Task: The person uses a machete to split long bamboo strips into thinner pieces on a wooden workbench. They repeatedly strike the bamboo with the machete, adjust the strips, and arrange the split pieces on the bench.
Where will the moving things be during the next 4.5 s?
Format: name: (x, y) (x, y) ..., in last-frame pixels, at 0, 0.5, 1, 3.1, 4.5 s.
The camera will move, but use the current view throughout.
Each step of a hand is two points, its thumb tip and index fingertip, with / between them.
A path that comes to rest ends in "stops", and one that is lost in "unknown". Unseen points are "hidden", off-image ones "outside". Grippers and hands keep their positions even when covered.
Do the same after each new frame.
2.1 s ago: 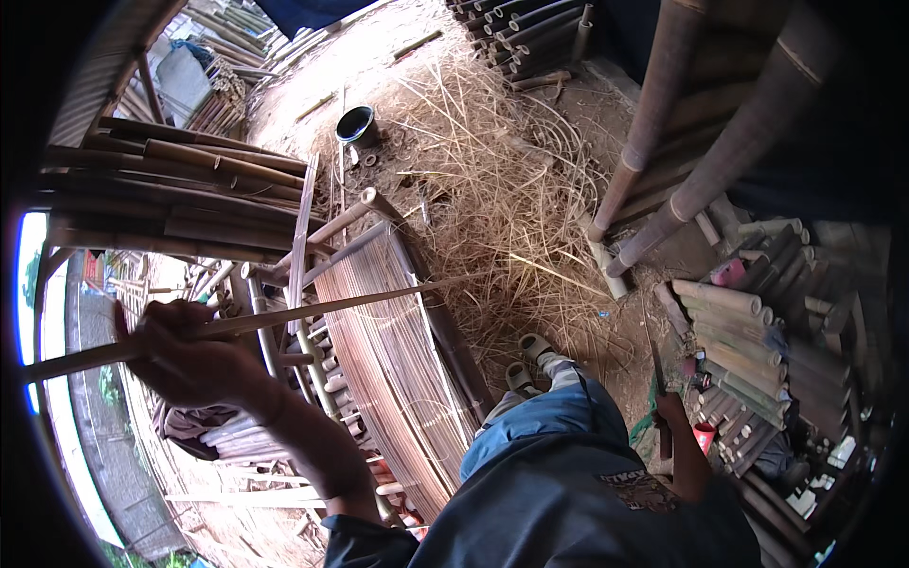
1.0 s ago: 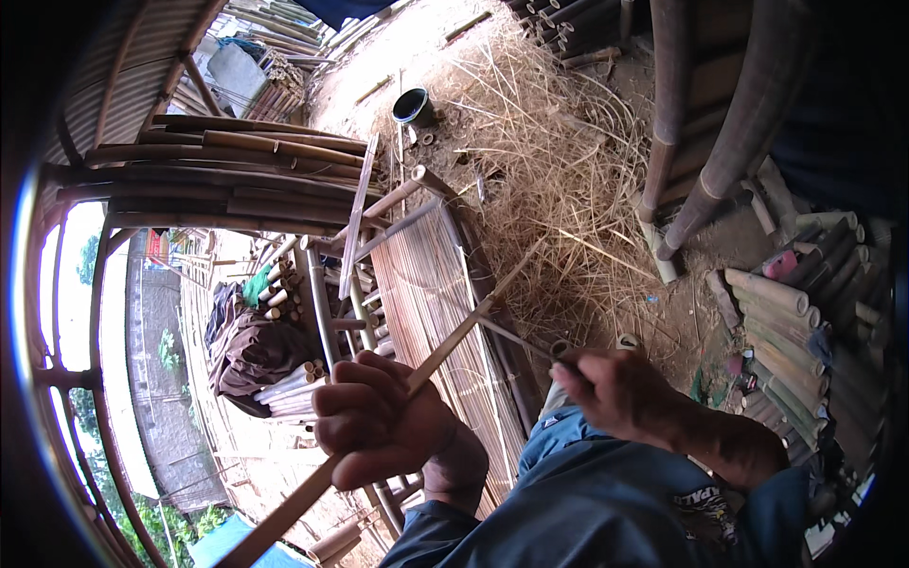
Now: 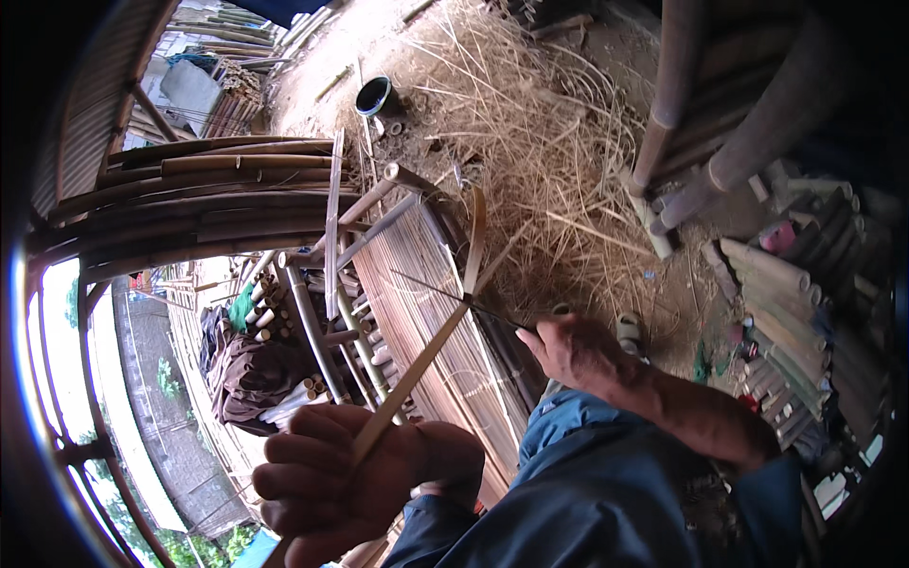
machete with wooden handle: (480, 308) (372, 352) (467, 258) (511, 216) (580, 231)
long thin bamboo strip: (405, 386) (365, 348) (368, 253) (483, 158) (515, 202)
left hand: outside/(343, 510) (237, 524)/(271, 470) (316, 297)/(357, 268) (415, 158)/(437, 165) (454, 195)/(471, 203)
right hand: (523, 335)/(546, 339) (430, 361)/(435, 354) (479, 269)/(498, 276) (543, 226)/(547, 225) (586, 239)/(594, 246)

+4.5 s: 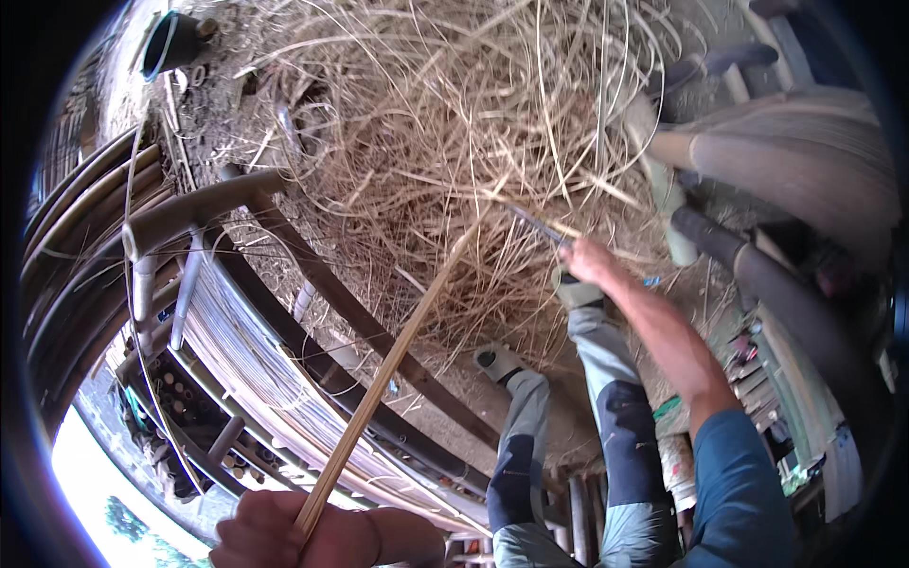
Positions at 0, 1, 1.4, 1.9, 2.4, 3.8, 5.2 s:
long thin bamboo strip: (398, 352) outside hidden hidden hidden outside outside

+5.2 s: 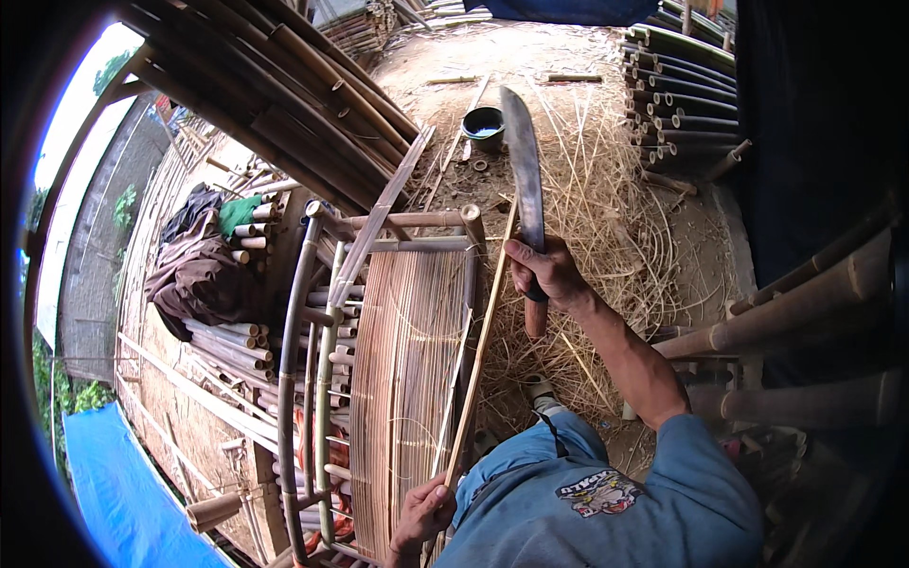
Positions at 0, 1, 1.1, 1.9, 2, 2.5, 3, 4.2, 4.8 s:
machete with wooden handle: (530, 210) (522, 206) (520, 209) (498, 339) (477, 341) (446, 288) (356, 404) (465, 254) (420, 343)
long thin bamboo strip: (480, 348) (496, 338) (497, 342) (300, 314) (301, 329) (424, 332) (361, 420) (397, 394) (409, 389)
left hand: (443, 488)/(459, 475) (478, 457)/(487, 446) (476, 456)/(485, 444) (219, 263)/(255, 277) (184, 329)/(232, 346) (422, 497)/(388, 471) (365, 498)/(386, 495) (357, 546)/(367, 547) (365, 536)/(370, 537)
right hand: (512, 243)/(512, 264) (512, 235)/(521, 253) (514, 239)/(524, 256) (495, 370)/(491, 378) (468, 365)/(456, 372) (420, 316)/(425, 319) (364, 429)/(393, 400) (473, 319)/(523, 326) (422, 380)/(469, 365)

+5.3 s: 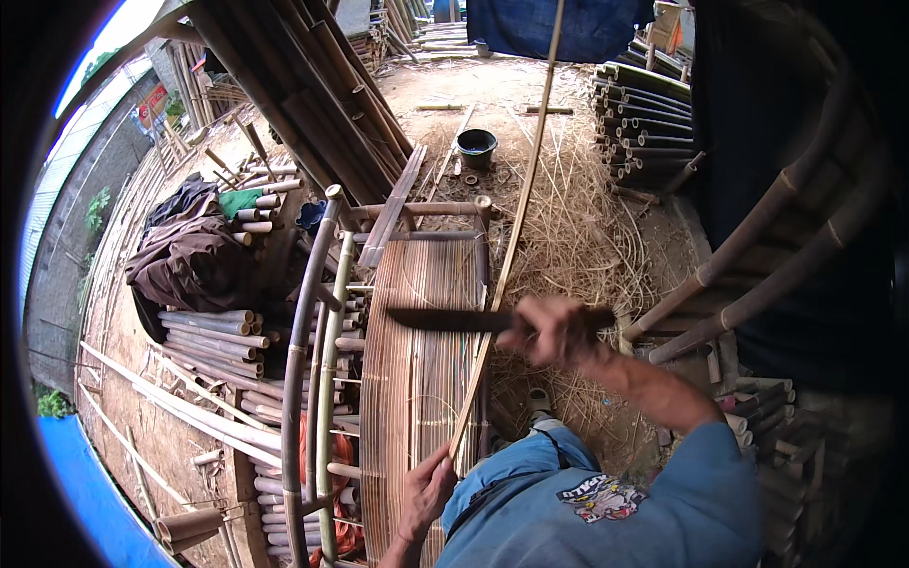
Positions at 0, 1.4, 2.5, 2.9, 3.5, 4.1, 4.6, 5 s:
machete with wooden handle: (486, 321) (499, 218) (644, 116) (504, 283) (513, 217) (588, 239) (353, 365) (365, 308)
long thin bamboo strip: (496, 305) (503, 273) (554, 263) (505, 244) (479, 347) (272, 384) (298, 384) (333, 405)
left hand: (447, 461)/(449, 440) (493, 351)/(492, 339) (521, 445)/(526, 445) (501, 305)/(498, 307) (452, 473)/(448, 454) (290, 498)/(286, 483) (194, 537)/(200, 520) (297, 492)/(303, 486)
right hand: (504, 341)/(531, 325) (516, 240)/(533, 236) (640, 102)/(641, 125) (524, 281)/(535, 273) (524, 237)/(546, 239) (548, 214)/(565, 221) (339, 363)/(352, 380) (354, 307)/(359, 311)

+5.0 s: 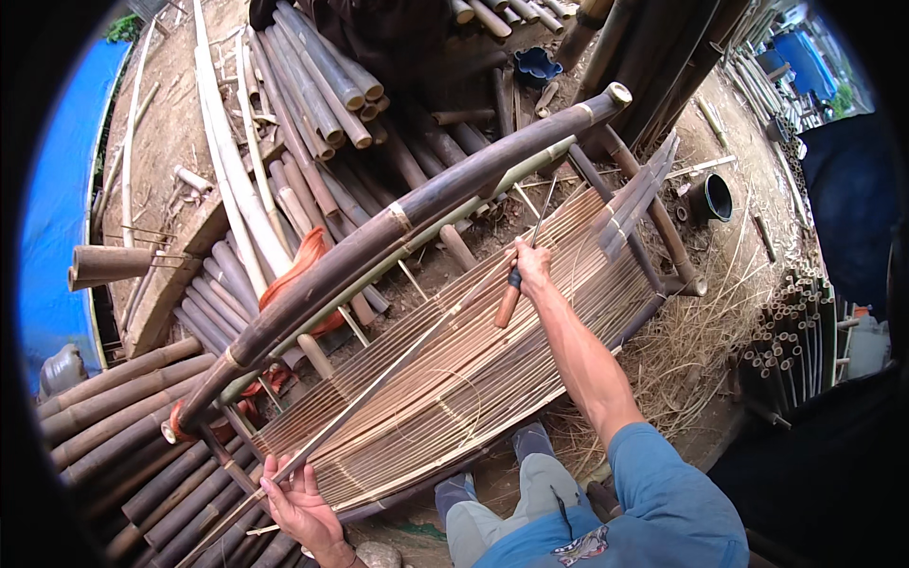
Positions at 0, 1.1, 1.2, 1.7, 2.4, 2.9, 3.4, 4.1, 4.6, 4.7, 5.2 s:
machete with wooden handle: (525, 253) (427, 323) (404, 320) (413, 305) (429, 309) (442, 315) (443, 319) (473, 310) (551, 348) (558, 351) (562, 209)
long thin bamboo strip: (391, 369) (390, 333) (381, 337) (351, 363) (381, 349) (386, 346) (391, 344) (403, 334) (428, 317) (429, 316) (442, 306)
left hand: (262, 483)/(270, 456) (324, 367)/(341, 377) (317, 372)/(324, 382) (293, 395)/(276, 401) (305, 404)/(288, 406) (308, 402)/(308, 401) (348, 375)/(352, 396) (314, 374)/(313, 381) (392, 329)/(393, 336) stops
right hand: (516, 238)/(515, 246) (455, 326)/(430, 308) (429, 318)/(408, 306) (420, 309)/(408, 303) (460, 313)/(431, 300) (472, 324)/(443, 310) (474, 330)/(444, 313) (492, 328)/(474, 305) (552, 357)/(548, 359) (558, 364)/(556, 356) (562, 226)/(567, 211)

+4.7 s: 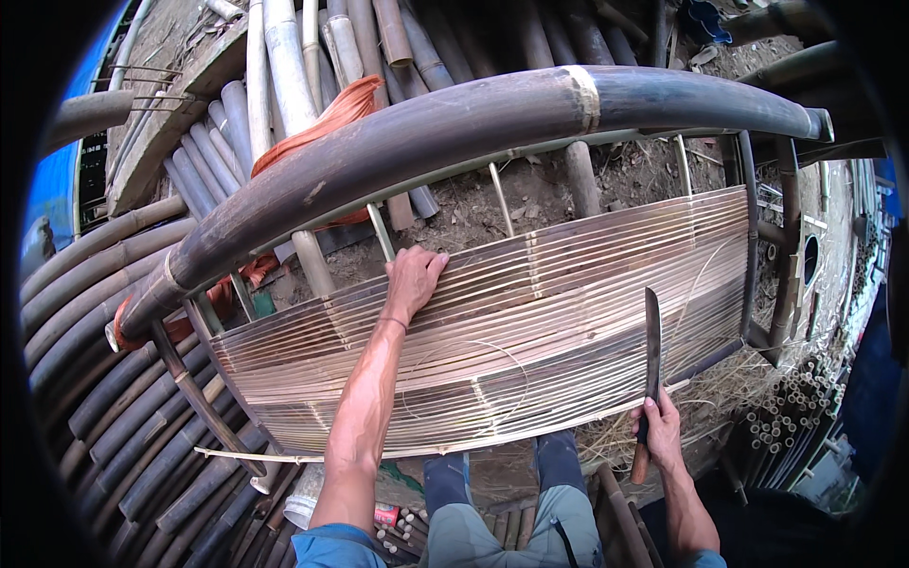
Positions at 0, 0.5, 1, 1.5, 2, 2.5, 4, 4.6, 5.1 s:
machete with wooden handle: (652, 381) (727, 203) (716, 272) (611, 475) (476, 515) outside outside outside outside
long thin bamboo strip: (486, 246) (507, 237) (489, 234) (449, 230) (449, 230) (449, 230) hidden hidden hidden
long bamboo strip with nodes: (447, 447) (447, 447) (447, 447) (443, 424) (346, 420) (312, 499) (571, 523) (665, 478) (672, 483)
left hand: (442, 258)/(439, 263) (441, 261)/(437, 265) (441, 262)/(428, 244) (403, 448)/(400, 444) outside unknown
right hand: (647, 398)/(644, 383) (719, 225)/(727, 208) (707, 296)/(727, 266) (602, 504)/(613, 490) (489, 551)/(489, 536) outside outside/(672, 561) outside outside

